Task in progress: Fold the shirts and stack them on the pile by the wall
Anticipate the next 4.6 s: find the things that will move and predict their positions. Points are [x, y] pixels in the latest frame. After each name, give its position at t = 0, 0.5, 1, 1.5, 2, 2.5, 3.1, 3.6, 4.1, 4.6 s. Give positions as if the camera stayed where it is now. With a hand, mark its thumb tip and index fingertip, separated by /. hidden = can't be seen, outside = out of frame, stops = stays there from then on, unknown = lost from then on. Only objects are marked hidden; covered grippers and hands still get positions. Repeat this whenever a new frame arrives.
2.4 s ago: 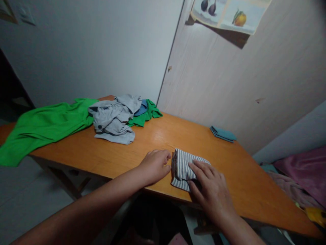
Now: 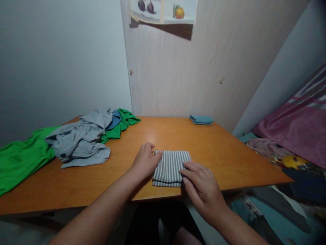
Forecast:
left hand: [161, 151]/[157, 149] [157, 152]/[159, 148] [173, 158]/[167, 148] [177, 175]/[182, 155] [174, 167]/[179, 155] [174, 177]/[185, 159] [182, 177]/[187, 159] [187, 187]/[189, 164] [173, 156]/[172, 145] [174, 167]/[171, 153]
right hand: [188, 181]/[180, 173] [199, 180]/[193, 173] [208, 176]/[201, 173] [201, 167]/[196, 169] [186, 162]/[185, 147] [184, 154]/[182, 157] [186, 152]/[183, 152] [187, 150]/[185, 152] [175, 147]/[170, 148] [174, 164]/[174, 152]

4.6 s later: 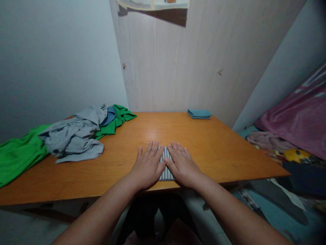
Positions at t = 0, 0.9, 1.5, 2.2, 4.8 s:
grey and white striped shirt: [165, 166] [164, 162] [170, 163] [169, 164] [203, 105]
left hand: [166, 162]/[164, 148] [146, 153]/[146, 144] [166, 166]/[167, 152] [165, 153]/[165, 147] [179, 149]/[175, 143]
right hand: [165, 159]/[167, 147] [174, 151]/[176, 143] [181, 160]/[180, 147] [194, 176]/[186, 174] [202, 109]/[203, 107]

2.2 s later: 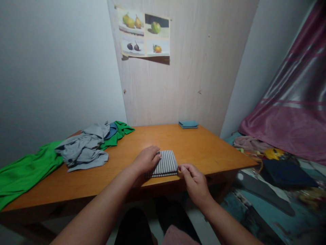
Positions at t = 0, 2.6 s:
grey and white striped shirt: [164, 163] [191, 117]
left hand: [161, 156]/[161, 152] [173, 155]/[170, 150]
right hand: [182, 167]/[177, 169] [190, 120]/[191, 119]

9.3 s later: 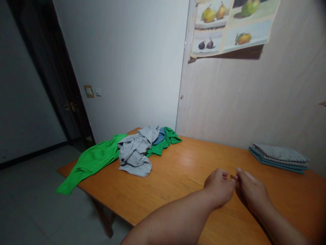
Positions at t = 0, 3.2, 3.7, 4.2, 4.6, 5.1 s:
bright green polo shirt: [94, 158] hidden [197, 202] [202, 203] [205, 193] [201, 195]

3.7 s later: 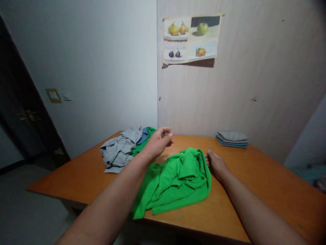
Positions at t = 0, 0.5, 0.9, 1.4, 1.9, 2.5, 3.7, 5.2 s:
bright green polo shirt: [176, 180] [180, 180] [181, 172] [179, 175] [180, 174] [180, 175] [180, 180] [182, 177]
left hand: [174, 135]/[171, 132] [180, 173]/[179, 161] [174, 145]/[176, 150] [161, 144]/[163, 147] [181, 160]/[178, 158] [182, 150]/[181, 151] [180, 176]/[181, 161] [178, 169]/[176, 163]
right hand: [206, 150]/[205, 157] [207, 156]/[203, 151] [211, 151]/[208, 151] [203, 151]/[197, 154] [209, 147]/[204, 150] [194, 163]/[191, 161] [201, 169]/[199, 163] [217, 149]/[213, 149]

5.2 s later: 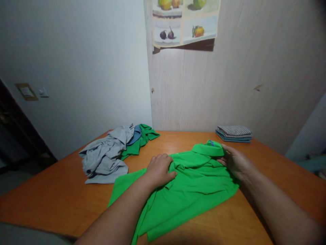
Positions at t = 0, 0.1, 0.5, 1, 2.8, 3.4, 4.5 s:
bright green polo shirt: [181, 187] [181, 187] [177, 183] [173, 180] [179, 167] [181, 166] [169, 164]
left hand: [176, 174]/[173, 166] [171, 170]/[172, 169] [153, 145]/[154, 147] [139, 142]/[141, 139] unknown
right hand: [220, 147]/[216, 147] [218, 147]/[214, 148] [221, 145]/[217, 146] [214, 147]/[213, 149] [221, 147]/[221, 147] [213, 182]/[211, 174] [213, 176]/[215, 174]

